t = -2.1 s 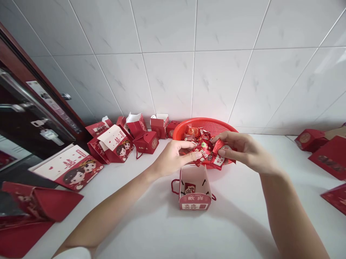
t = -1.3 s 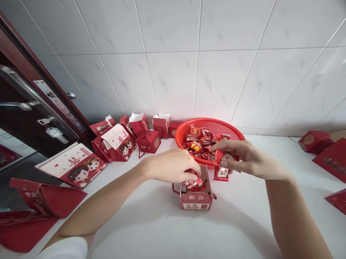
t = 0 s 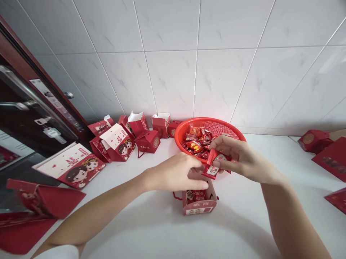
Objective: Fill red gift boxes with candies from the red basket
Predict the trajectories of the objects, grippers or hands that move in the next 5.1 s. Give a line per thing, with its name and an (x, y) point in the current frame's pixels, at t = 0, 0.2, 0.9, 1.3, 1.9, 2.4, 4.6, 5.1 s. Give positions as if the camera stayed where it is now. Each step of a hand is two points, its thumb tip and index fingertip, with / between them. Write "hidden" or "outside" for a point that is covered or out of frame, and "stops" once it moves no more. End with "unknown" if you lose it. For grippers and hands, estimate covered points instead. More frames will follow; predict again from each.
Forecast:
red candy packet with white label: (212, 170) (209, 159) (204, 142) (202, 151) (199, 160) (204, 157) (208, 163) (206, 164)
red candy with round logo: (216, 158) (213, 147) (225, 149) (220, 141) (218, 143) (214, 148) (222, 150) (220, 151)
left hand: (206, 187)/(205, 184) (212, 165)/(208, 169) (200, 138)/(199, 141) (201, 142)/(198, 149) (198, 149)/(196, 156) (198, 150)/(200, 148) unknown
right hand: (211, 161)/(214, 154) (212, 151)/(218, 146) (218, 155)/(223, 144) (218, 140)/(216, 145) (212, 150)/(212, 148) (207, 157)/(206, 150) (212, 162)/(219, 159) (209, 163)/(209, 159)

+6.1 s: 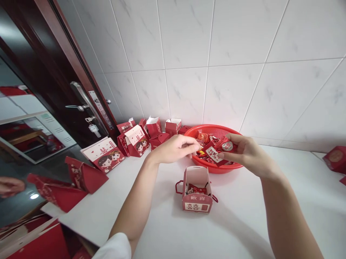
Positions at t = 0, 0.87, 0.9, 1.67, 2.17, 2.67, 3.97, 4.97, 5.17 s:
red gift box with cord handles: (197, 191) (197, 191) (197, 191) (197, 191) (197, 191) (197, 191) (204, 205) (200, 196) (201, 198)
red candy packet with white label: (214, 154) (207, 149) (207, 149) (189, 161) (195, 169) (195, 172) (192, 202) (193, 199) (193, 199)
red candy with round logo: (226, 145) (222, 143) (222, 143) (215, 145) (213, 147) (215, 152) (220, 193) (205, 176) (198, 173)
left hand: (201, 148)/(199, 154) (210, 144)/(206, 144) (209, 145)/(206, 144) (193, 159)/(190, 158) (198, 165)/(197, 166) (196, 167)/(195, 171) (192, 192)/(188, 199) (202, 177)/(186, 182) (197, 174)/(179, 176)
right hand: (215, 154)/(221, 152) (211, 152)/(213, 144) (211, 151)/(213, 145) (207, 152)/(212, 152) (208, 154)/(210, 155) (209, 158)/(217, 161) (224, 196)/(217, 198) (213, 183)/(217, 178) (214, 193)/(230, 195)

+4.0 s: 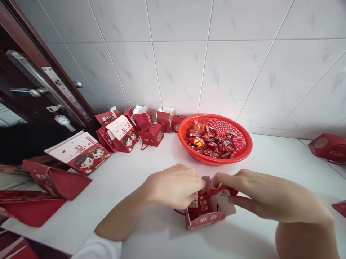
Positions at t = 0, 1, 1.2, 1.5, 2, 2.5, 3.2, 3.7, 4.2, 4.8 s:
red gift box with cord handles: (207, 206) (205, 202) (204, 201) (200, 188) (196, 172) (193, 195) (198, 197) (198, 204) (200, 193) (201, 194)
red candy with round logo: (224, 192) (209, 177) (201, 174) (191, 174) (180, 165) hidden hidden hidden hidden hidden
left hand: (192, 192)/(189, 200) (206, 178)/(187, 186) (199, 175)/(179, 180) (188, 170)/(176, 183) (174, 159)/(176, 170) (180, 183)/(184, 192) (184, 202)/(186, 208) (182, 211)/(185, 206) (183, 206)/(179, 209) (188, 208)/(186, 210)
right hand: (229, 196)/(221, 198) (219, 185)/(222, 178) (217, 193)/(236, 195) (211, 168)/(228, 176) (216, 160)/(238, 171) (206, 180)/(223, 181) (210, 183)/(221, 186) (213, 188)/(223, 189) (217, 185)/(230, 186) (218, 188)/(229, 188)

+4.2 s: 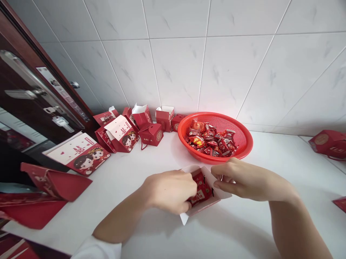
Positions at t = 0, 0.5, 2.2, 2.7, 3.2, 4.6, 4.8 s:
red gift box with cord handles: (201, 192) (202, 193) (198, 193) (196, 188) (193, 187) stops
left hand: (184, 205)/(180, 209) (189, 207)/(188, 209) unknown
right hand: (217, 183)/(231, 185) (219, 186)/(230, 187) (214, 183)/(225, 186) (210, 175)/(221, 180) (207, 204)/(200, 199) (209, 222)/(193, 208) (208, 215)/(201, 209)

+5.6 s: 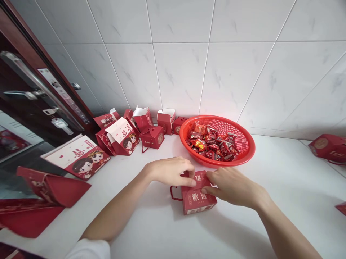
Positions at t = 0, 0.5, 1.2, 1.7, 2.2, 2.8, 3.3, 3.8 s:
red gift box with cord handles: (198, 194) (197, 192) (198, 189) (199, 188) (200, 188) (200, 189) (200, 191) (206, 194)
left hand: (196, 184)/(187, 183) (195, 192)/(187, 182) (194, 187)/(184, 182) (198, 178)/(187, 182) (201, 184)/(190, 183) (203, 189)/(200, 180) (201, 189)/(206, 178) (208, 188)/(207, 176)
right hand: (207, 185)/(221, 193) (214, 216)/(198, 197) (217, 209)/(204, 196) (210, 186)/(214, 191) (210, 181)/(223, 192) (208, 188)/(217, 192) (211, 198)/(208, 186) (241, 179)/(245, 182)

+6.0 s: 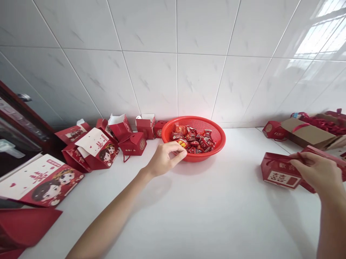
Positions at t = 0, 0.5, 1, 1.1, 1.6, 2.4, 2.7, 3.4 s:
red gift box with cord handles: (282, 171) (277, 184) (277, 184) (277, 184) (277, 184) (277, 184) (277, 184) hidden
red gift box with white interior: (145, 126) (145, 126) (145, 126) (145, 126) (147, 127) (143, 113) (152, 122) (179, 179)
left hand: (187, 152)/(186, 157) (178, 145)/(178, 150) (138, 124)/(140, 125) (129, 124)/(131, 125) (141, 127)/(141, 120) (145, 123)/(140, 121) (152, 134)/(145, 133) (170, 199)/(169, 200)

